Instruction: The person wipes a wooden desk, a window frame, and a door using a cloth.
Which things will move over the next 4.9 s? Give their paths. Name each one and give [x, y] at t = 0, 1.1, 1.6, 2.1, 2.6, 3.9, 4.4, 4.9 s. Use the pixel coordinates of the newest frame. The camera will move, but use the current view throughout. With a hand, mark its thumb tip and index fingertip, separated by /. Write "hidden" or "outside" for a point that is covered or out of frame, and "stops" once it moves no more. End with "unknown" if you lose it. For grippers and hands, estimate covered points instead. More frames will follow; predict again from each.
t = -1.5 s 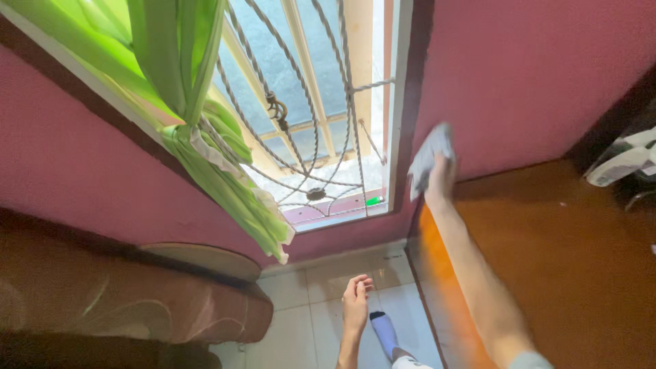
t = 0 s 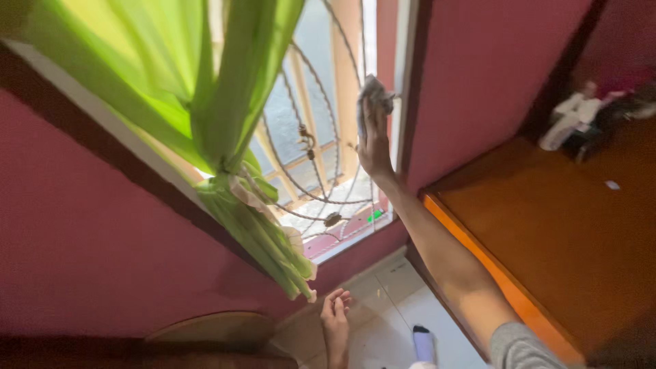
grey checkered cloth: [373, 105] outside hidden hidden hidden hidden hidden hidden
left hand: [337, 299]/[342, 290] outside unknown
right hand: [363, 127]/[366, 99] outside unknown

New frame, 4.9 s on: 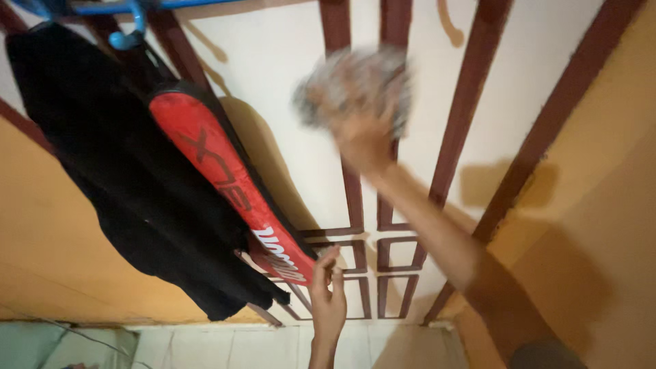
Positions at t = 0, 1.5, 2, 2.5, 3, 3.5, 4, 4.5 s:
grey checkered cloth: [356, 90] [546, 152] [319, 344] outside outside hidden hidden hidden
left hand: [337, 268]/[337, 252] [391, 292]/[393, 276] outside/[299, 367] outside outside unknown
right hand: [330, 154]/[312, 136] [512, 164]/[537, 146] [346, 317]/[329, 325] outside outside unknown

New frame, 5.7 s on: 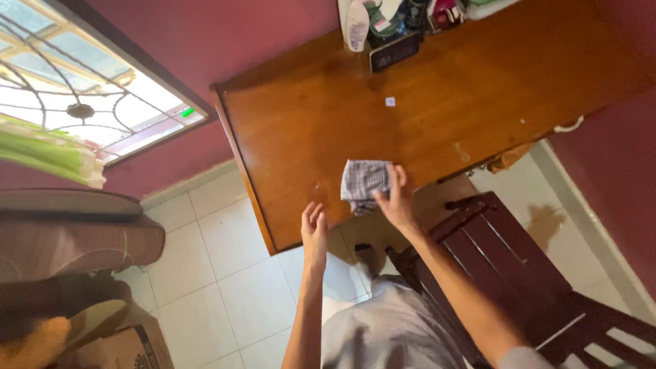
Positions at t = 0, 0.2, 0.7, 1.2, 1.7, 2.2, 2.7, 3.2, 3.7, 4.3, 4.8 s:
grey checkered cloth: [366, 184] [372, 181] [279, 212] [403, 171] [441, 129] [556, 92] [588, 45] [545, 3] [475, 45] [412, 160] [330, 168]
left hand: [321, 214]/[314, 203] [321, 224]/[320, 215] [255, 251]/[256, 244] [299, 171]/[304, 166] [411, 133]/[414, 132] [500, 90]/[503, 76] [495, 106]/[502, 72] [496, 101]/[501, 69] [431, 125]/[433, 104] [351, 203]/[350, 182] [259, 246]/[257, 242]
right hand: [374, 192]/[392, 164] [356, 210]/[354, 173] [266, 223]/[263, 205] [381, 179]/[394, 162] [427, 150]/[424, 129] [530, 99]/[544, 84] [561, 59]/[571, 38] [510, 28]/[511, 8] [455, 59]/[460, 43] [400, 184]/[396, 161] [315, 185]/[316, 163]

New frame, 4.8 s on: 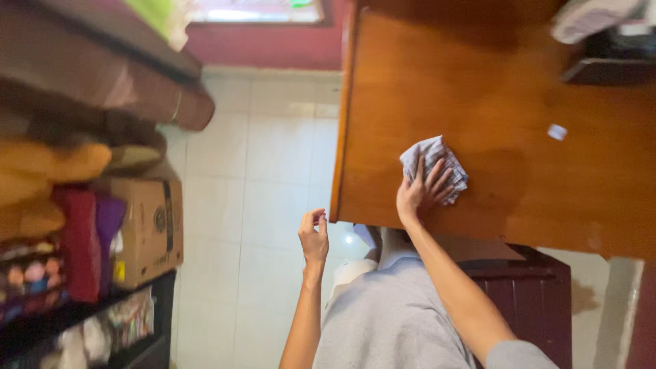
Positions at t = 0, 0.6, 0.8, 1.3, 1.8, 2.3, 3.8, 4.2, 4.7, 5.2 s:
grey checkered cloth: [434, 170] [380, 137] [392, 9] outside [375, 190] [548, 203] [505, 99] [606, 220] outside outside
left hand: [322, 215]/[322, 210] [334, 163]/[323, 154] [360, 150]/[333, 133] [365, 152]/[334, 134] [320, 174]/[319, 164] [444, 226]/[449, 210] [520, 114]/[516, 84] [625, 239]/[622, 211] [643, 202]/[645, 194] outside
right hand: [405, 176]/[422, 156] [393, 151]/[368, 147] [368, 33]/[372, 5] [477, 16]/outside [379, 212]/[366, 198] [513, 205]/[520, 202] outside outside outside outside

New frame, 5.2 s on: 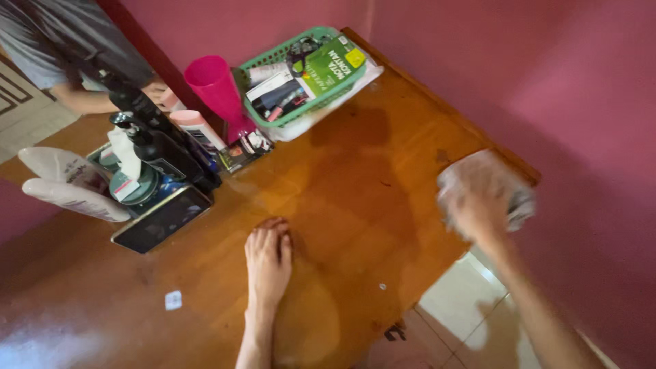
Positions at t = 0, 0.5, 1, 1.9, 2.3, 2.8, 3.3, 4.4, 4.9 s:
grey checkered cloth: [486, 195] [330, 188] [477, 150] [285, 202] [329, 318] [366, 285] [302, 221] outside outside
left hand: [285, 237]/[287, 227] [267, 239]/[267, 228] [267, 235]/[269, 230] [198, 304]/[203, 295] [203, 303]/[207, 295] [204, 305]/[206, 297] [198, 308]/[198, 297] outside outside
right hand: [449, 191]/[461, 160] [316, 218]/[324, 180] [439, 135]/[474, 117] [274, 234]/[257, 204] [343, 366]/[310, 340] [367, 327]/[345, 299] [290, 255]/[277, 218] outside outside

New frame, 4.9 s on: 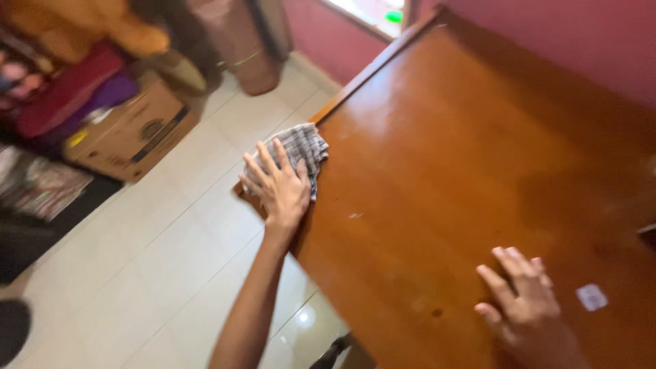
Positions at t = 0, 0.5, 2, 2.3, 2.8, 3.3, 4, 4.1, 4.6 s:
grey checkered cloth: [287, 162] [440, 34] [345, 115] [500, 57] [414, 121] outside [597, 101] [566, 108] outside
left hand: [305, 160]/[279, 138] [467, 26]/[446, 27] [364, 121]/[339, 98] [515, 72]/[493, 45] [421, 142]/[410, 107] outside [600, 120]/[598, 83] [577, 129]/[573, 91] outside
right hand: [479, 303]/[485, 265] [474, 297]/[479, 264] outside/[599, 357] [595, 367]/[599, 351] outside outside outside outside outside

